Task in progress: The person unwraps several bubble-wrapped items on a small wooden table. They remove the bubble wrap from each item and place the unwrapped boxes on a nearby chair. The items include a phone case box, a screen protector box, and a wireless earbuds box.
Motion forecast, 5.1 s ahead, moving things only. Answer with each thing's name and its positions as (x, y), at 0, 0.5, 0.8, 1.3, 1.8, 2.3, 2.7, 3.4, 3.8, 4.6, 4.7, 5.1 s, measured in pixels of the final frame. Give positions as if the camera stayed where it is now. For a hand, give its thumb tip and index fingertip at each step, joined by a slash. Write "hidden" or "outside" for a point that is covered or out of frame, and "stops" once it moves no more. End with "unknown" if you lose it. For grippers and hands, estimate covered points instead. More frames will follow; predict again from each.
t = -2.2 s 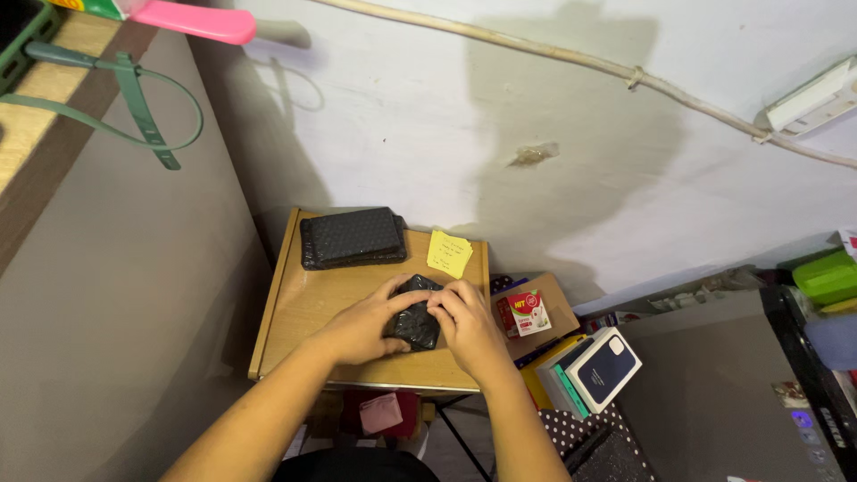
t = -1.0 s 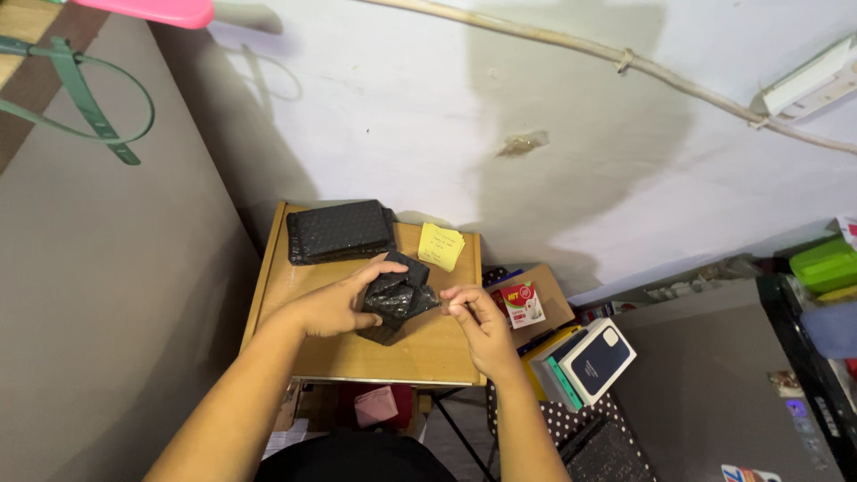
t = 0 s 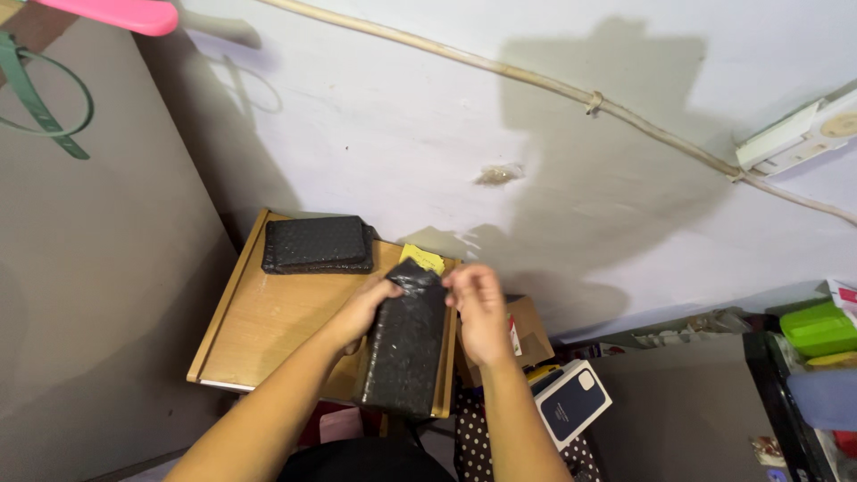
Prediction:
black bubble wrap sheet: (404, 341) (388, 320) (388, 307) (385, 308) (390, 319) (394, 315) (396, 319) (379, 311) (359, 278) (343, 273) (350, 280) (363, 290)
clear tape piece: (447, 280) (500, 227) (495, 181) (482, 163) (495, 169) (495, 169) (495, 169) (495, 169) hidden hidden hidden hidden
clear tape piece: hidden hidden hidden hidden hidden hidden hidden (400, 310) (466, 204) hidden hidden hidden
left hand: (396, 287)/(404, 278) (356, 267)/(384, 276) (341, 266)/(373, 269) (340, 266)/(369, 267) (365, 272)/(374, 268) (388, 283)/(378, 266) (391, 277)/(381, 271) (351, 255)/(369, 267) (319, 255)/(341, 262) (340, 272)/(330, 255) (346, 274)/(327, 250) (365, 281)/(343, 254)
right hand: (458, 276)/(453, 279) (502, 223)/(512, 219) (488, 180)/(502, 182) (478, 172)/(518, 171) (405, 303)/(406, 278) (407, 311)/(414, 298) (410, 308)/(418, 303) (410, 312)/(413, 309) (469, 212)/(474, 211) (399, 275)/(399, 267) (385, 293)/(377, 273) (384, 312)/(387, 298)

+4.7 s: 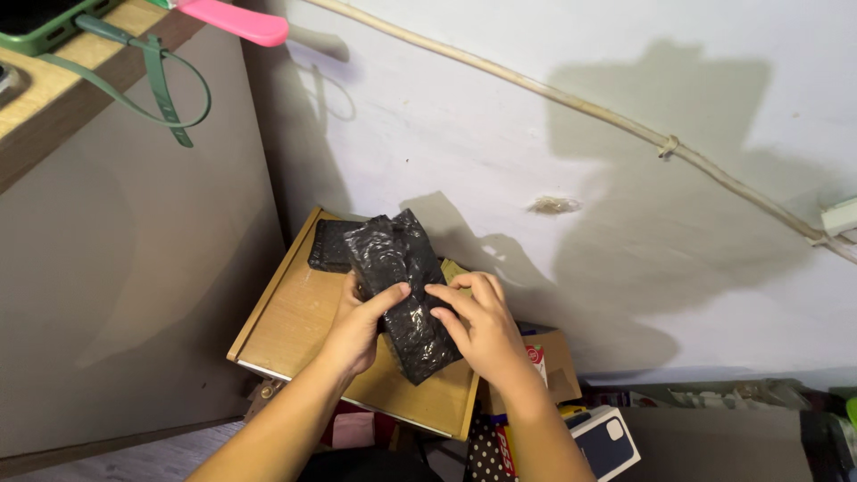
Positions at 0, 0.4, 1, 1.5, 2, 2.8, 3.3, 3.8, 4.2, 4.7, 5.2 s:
black bubble wrap sheet: (406, 295) (416, 306) (428, 312) (410, 299) (415, 306) (421, 289) (389, 272) (409, 284) (411, 292) (405, 290) (401, 287)
clear tape piece: hidden hidden (449, 344) (517, 279) (551, 202) hidden hidden hidden hidden hidden hidden
clear tape piece: hidden hidden hidden hidden hidden (448, 350) (460, 350) (538, 253) (548, 209) hidden hidden
left hand: (402, 288)/(386, 261) (420, 297)/(400, 267) (424, 288)/(419, 274) (382, 264)/(402, 268) (411, 298)/(417, 290) (436, 306)/(404, 265) (385, 261)/(386, 259) (384, 263)/(401, 266) (389, 274)/(411, 278) (382, 271)/(407, 273) (380, 276)/(396, 271)
right hand: (437, 313)/(434, 292) (434, 331)/(439, 318) (452, 346)/(458, 340) (524, 285)/(528, 289) (542, 207)/(559, 226) (451, 356)/(454, 345) (469, 361)/(474, 356) (539, 260)/(542, 261) (545, 216)/(571, 234) (476, 320)/(481, 312) (461, 321)/(471, 306)

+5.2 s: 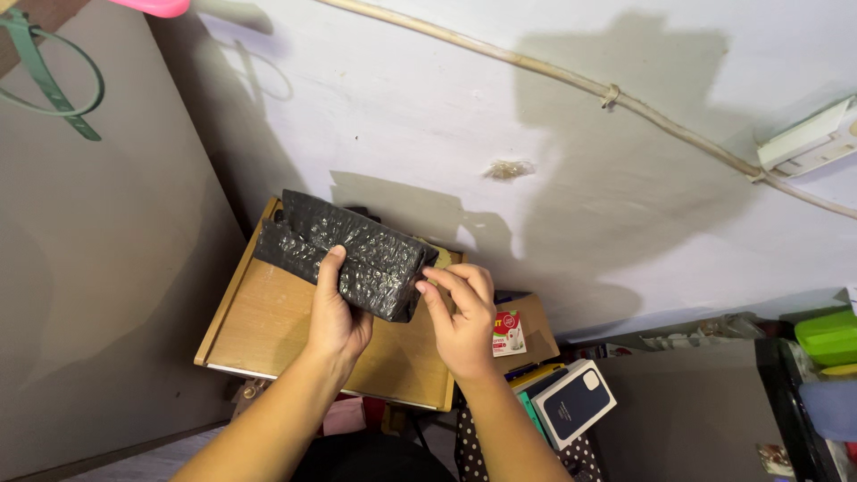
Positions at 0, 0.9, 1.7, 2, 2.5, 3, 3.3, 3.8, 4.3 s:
black bubble wrap sheet: (358, 257) (377, 261) (358, 245) (358, 248) (358, 256) (355, 245) (351, 244) (311, 226) (362, 256)
clear tape piece: hidden hidden hidden (408, 318) (417, 312) (440, 284) (439, 283) (488, 257) (512, 166)
left hand: (336, 248)/(354, 243) (353, 245)/(370, 244) (361, 241)/(347, 231) (368, 245)/(342, 232) (345, 237)/(357, 241) (318, 224)/(339, 228) (313, 225)/(336, 222) (278, 211)/(300, 206) (366, 257)/(336, 236)
right hand: (420, 285)/(429, 269) (423, 300)/(433, 294) (411, 308)/(416, 295) (408, 320)/(416, 311) (420, 319)/(427, 314) (449, 293)/(455, 291) (449, 288)/(454, 288) (490, 259)/(499, 259) (509, 167)/(525, 184)

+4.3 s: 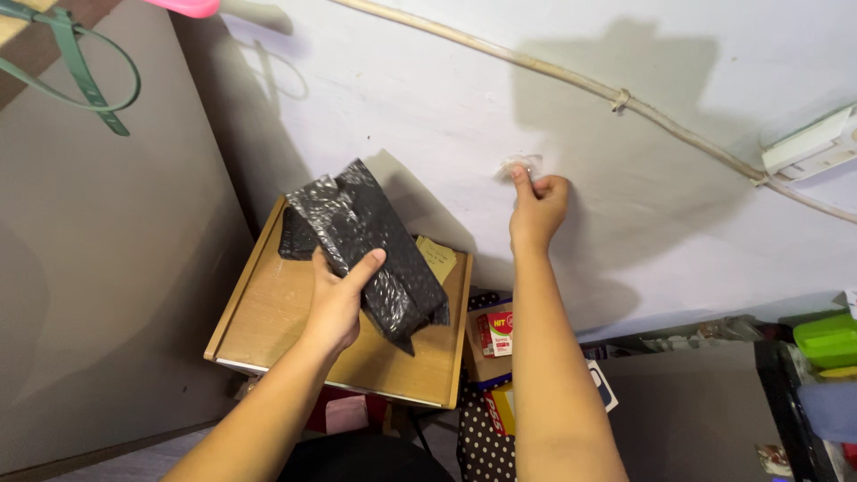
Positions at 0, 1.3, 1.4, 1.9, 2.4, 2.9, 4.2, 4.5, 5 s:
black bubble wrap sheet: (371, 252) (367, 318) (369, 323) (378, 327) (357, 399) (477, 417) (557, 411) (537, 397) hidden
white iPhone box with yellow phone picture: hidden (399, 304) (402, 312) (479, 351) (498, 378) (572, 415) (605, 348) (578, 340) (575, 320)
left hand: (376, 253)/(345, 232) (371, 287)/(384, 282) (373, 286)/(394, 295) (359, 291)/(378, 267) (460, 384)/(461, 356) (534, 366)/(536, 348) (617, 362)/(552, 310) (580, 338)/(554, 302) (525, 375)/(511, 319)
right hand: (516, 167)/(531, 184) (463, 313)/(474, 306) (425, 330)/(441, 309) (502, 381)/(482, 353) (488, 400)/(501, 375) (607, 466)/(610, 430) (646, 355)/(618, 359) (627, 342)/(593, 344) (605, 317)/(587, 322)

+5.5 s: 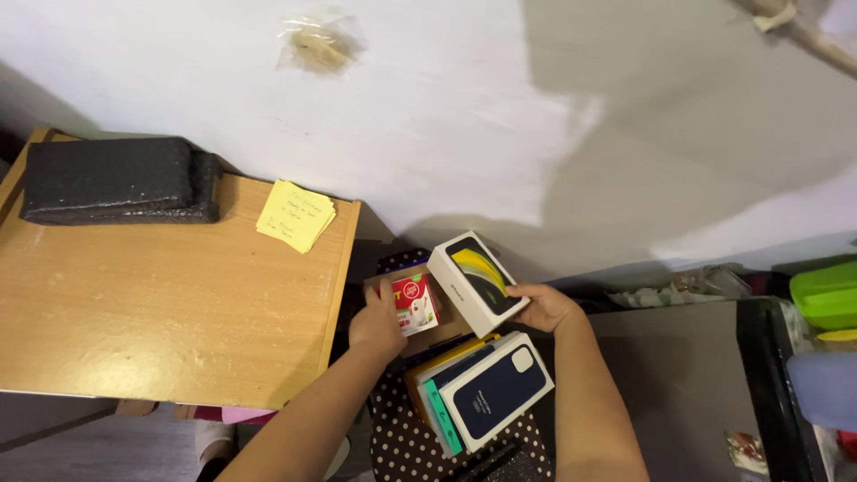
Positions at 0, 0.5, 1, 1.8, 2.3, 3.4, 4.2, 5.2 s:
black bubble wrap sheet: hidden hidden (372, 340) (335, 442) (324, 435) (296, 321) (261, 303) (251, 311)
white iPhone box with yellow phone picture: (478, 281) (448, 282) stops
navy phone case box: (495, 391) (495, 391) (499, 381) (510, 321) (464, 277) (473, 271) stops
left hand: (397, 337)/(380, 279) (399, 341)/(377, 283) (441, 374)/(439, 353) (435, 413)/(430, 347) (383, 378)/(379, 369) (248, 379)/(261, 334) (161, 326)/(176, 289) (155, 341)/(176, 294)
right hand: (508, 286)/(495, 284) (494, 294)/(507, 280) (520, 394)/(526, 420) (540, 353)/(534, 345) (498, 285)/(515, 275) (349, 377)/(362, 364) (170, 344)/(195, 337) (222, 317)/(280, 295)

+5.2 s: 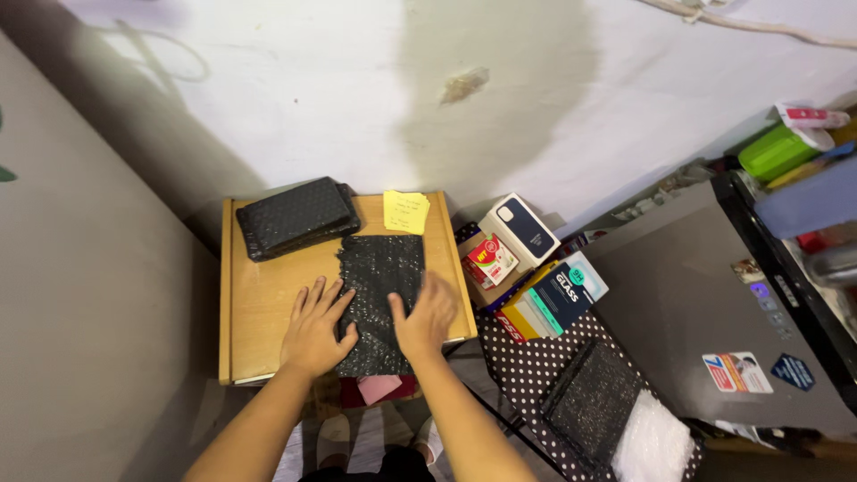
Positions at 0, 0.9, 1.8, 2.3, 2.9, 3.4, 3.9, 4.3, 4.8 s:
black bubble wrap sheet: (380, 303) (524, 332) (572, 400) (575, 398) (581, 405) (593, 397) stops
flat black bubble-wrapped package: (295, 214) (295, 214) (295, 214) (295, 214) (295, 214) (295, 214) (295, 214) (297, 224) (345, 274)
left hand: (351, 326)/(351, 290) (514, 323)/(515, 321) (598, 434)/(603, 417) (581, 439)/(584, 418) (603, 406)/(611, 387) (454, 296)/(449, 270) (300, 275)/(262, 231) (308, 264)/(262, 217) (318, 285)/(368, 304)
right hand: (387, 298)/(421, 271) (571, 364)/(584, 349) (608, 425)/(615, 428) (606, 430)/(608, 397) (605, 406)/(630, 378) (542, 318)/(557, 294) (390, 341)/(401, 305) (390, 342)/(400, 303) (395, 294)/(397, 278)

